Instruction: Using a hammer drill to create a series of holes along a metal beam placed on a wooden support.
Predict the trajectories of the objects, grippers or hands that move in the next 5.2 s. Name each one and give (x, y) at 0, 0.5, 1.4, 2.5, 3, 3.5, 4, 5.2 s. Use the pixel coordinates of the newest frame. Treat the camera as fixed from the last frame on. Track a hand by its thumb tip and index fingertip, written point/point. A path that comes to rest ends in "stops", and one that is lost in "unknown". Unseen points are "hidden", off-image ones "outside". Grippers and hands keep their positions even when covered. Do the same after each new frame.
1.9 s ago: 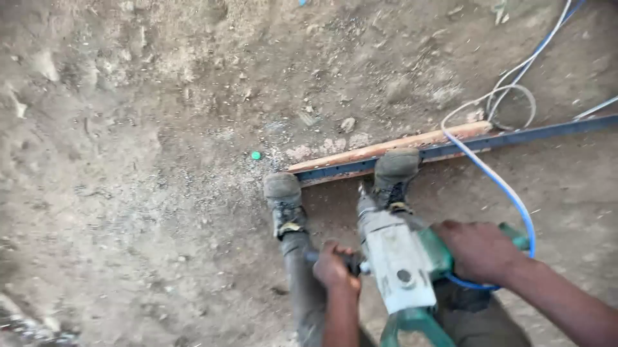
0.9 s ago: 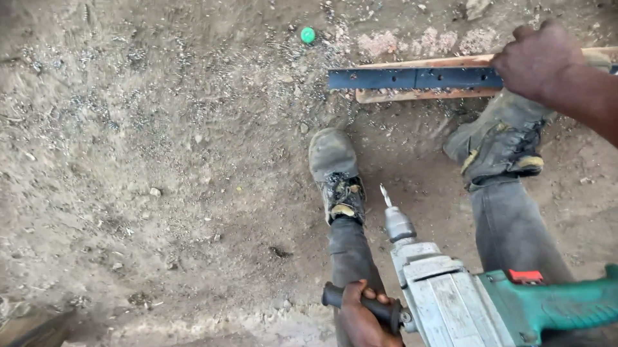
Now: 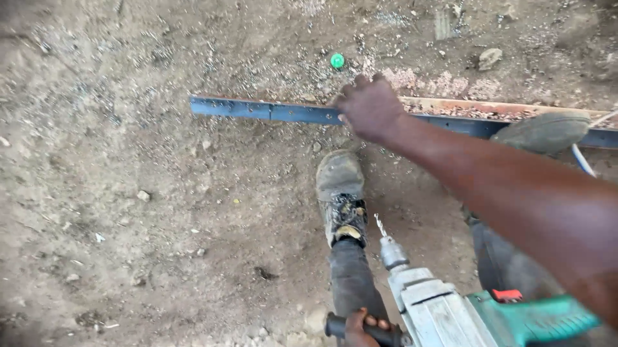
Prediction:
green and silver hammer drill: (449, 320) (449, 321) (480, 304) (411, 220) (414, 221) (408, 219) (415, 200) (413, 199)
long blue-grey metal beam: (410, 122) (418, 126) (456, 139) stops
left hand: (360, 306)/(368, 319) (357, 308)/(364, 321) (375, 284)/(383, 296) (345, 152)/(345, 149) (346, 148)/(345, 152) (333, 162)/(327, 163) (338, 151)/(328, 145) (331, 154)/(340, 148)
right hand: (355, 114)/(338, 102) (466, 141)/(455, 130) (530, 277)/(494, 248) (460, 254)/(450, 205) (466, 248)/(449, 199) (462, 232)/(459, 198) (483, 211)/(475, 191) (494, 201)/(479, 188)

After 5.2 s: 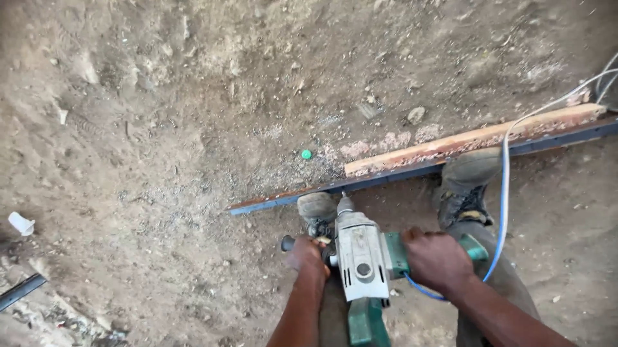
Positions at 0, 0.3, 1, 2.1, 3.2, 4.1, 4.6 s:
green and silver hammer drill: (363, 258) (364, 259) (360, 252) (353, 250) (353, 253) (365, 275) (394, 262)
left hand: (307, 237)/(310, 235) (307, 243)/(306, 237) (296, 239)/(301, 239) (296, 238)/(299, 232) (306, 241)/(306, 235) (309, 240)/(317, 247) (331, 226)/(339, 234)
right hand: (419, 248)/(411, 238) (418, 255)/(408, 244) (402, 246)/(401, 240) (409, 246)/(402, 241) (407, 236)/(404, 236) (427, 285)/(423, 275) (455, 275)/(443, 261)

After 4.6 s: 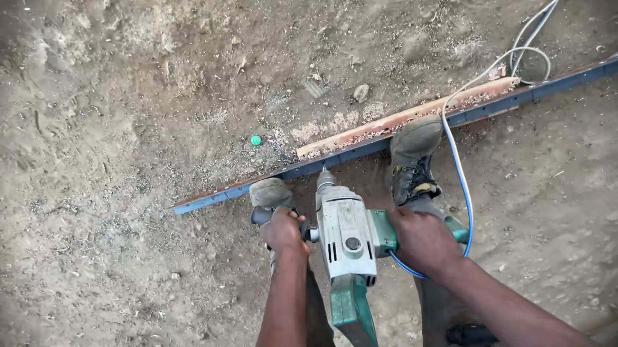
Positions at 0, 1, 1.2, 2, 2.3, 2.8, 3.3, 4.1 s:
green and silver hammer drill: (349, 235) (337, 235) (337, 228) (345, 225) (349, 224) (346, 224) (346, 222) (340, 217)
left hand: (283, 209)/(292, 216) (286, 213)/(289, 220) (305, 242)/(288, 232) (294, 218)/(298, 210) (302, 215)/(295, 214) (293, 212)/(289, 207) (296, 214)/(300, 211) (312, 227)/(311, 222)
right hand: (407, 237)/(395, 226) (399, 223)/(397, 210) (397, 215)/(400, 207) (409, 211)/(402, 203) (408, 214)/(402, 208) (406, 210)/(397, 201) (398, 212)/(394, 197) (398, 192)/(401, 199)

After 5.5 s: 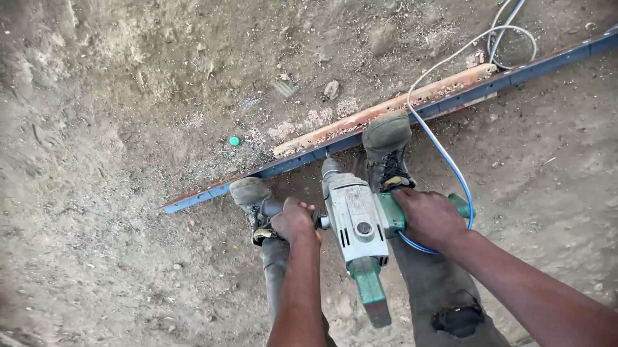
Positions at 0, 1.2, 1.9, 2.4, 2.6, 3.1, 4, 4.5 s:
green and silver hammer drill: (357, 219) (364, 221) (359, 209) (356, 204) (354, 204) (357, 207) (369, 218) (384, 218)
left hand: (296, 200)/(302, 205) (305, 217)/(313, 218) (309, 213)/(309, 215) (302, 209)/(307, 211) (305, 212)/(309, 216) (309, 212)/(314, 214) (303, 203)/(314, 205) (317, 184)/(317, 185)
right hand: (414, 221)/(400, 206) (408, 207)/(403, 194) (400, 196)/(401, 184) (401, 192)/(401, 178) (398, 192)/(399, 180) (401, 193)/(401, 183) (424, 206)/(420, 194) (436, 228)/(430, 208)

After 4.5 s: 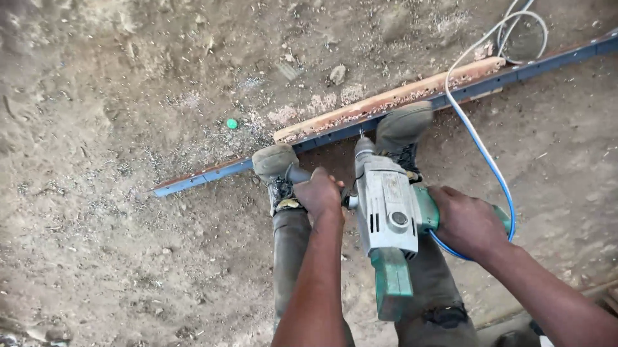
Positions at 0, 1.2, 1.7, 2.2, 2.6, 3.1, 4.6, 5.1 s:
green and silver hammer drill: (390, 210) (395, 195) (400, 193) (397, 190) (400, 197) (403, 187) (398, 193) (413, 186)
left hand: (324, 174)/(325, 175) (325, 167)/(323, 171) (325, 178)/(316, 184) (335, 201)/(330, 203) (340, 198)/(332, 201) (338, 189)/(334, 193) (351, 183)/(341, 193) (355, 184)/(342, 193)
right hand: (440, 221)/(434, 202) (452, 196)/(445, 182) (457, 184)/(455, 171) (455, 183)/(452, 172) (456, 183)/(457, 173) (456, 181)/(457, 170) unknown

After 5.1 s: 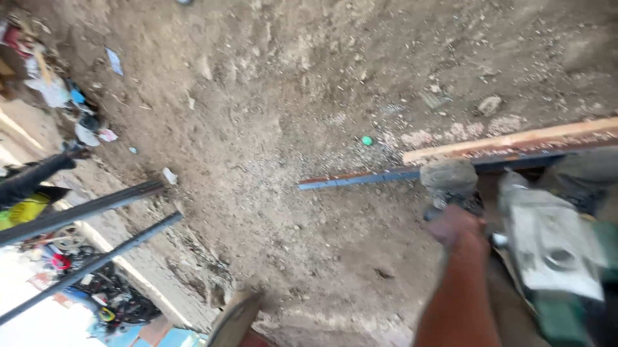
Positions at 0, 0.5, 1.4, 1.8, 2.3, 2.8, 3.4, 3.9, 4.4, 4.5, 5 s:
green and silver hammer drill: (550, 246) (523, 245) (584, 278) (609, 260) (604, 256) (597, 261) (589, 256) (585, 248) (593, 245) (578, 248) (574, 242)
left hand: (474, 224)/(457, 228) (446, 214)/(447, 215) (483, 216)/(486, 219) (505, 209)/(507, 207) (500, 197)/(509, 203) (488, 208)/(495, 213) (489, 205)/(488, 208) (468, 208)/(476, 214) (472, 205)/(479, 208) (479, 217)/(474, 222) (488, 221)/(476, 223)
right hand: (554, 232)/(551, 227) (600, 257)/(601, 244) outside outside outside outside outside outside outside outside outside

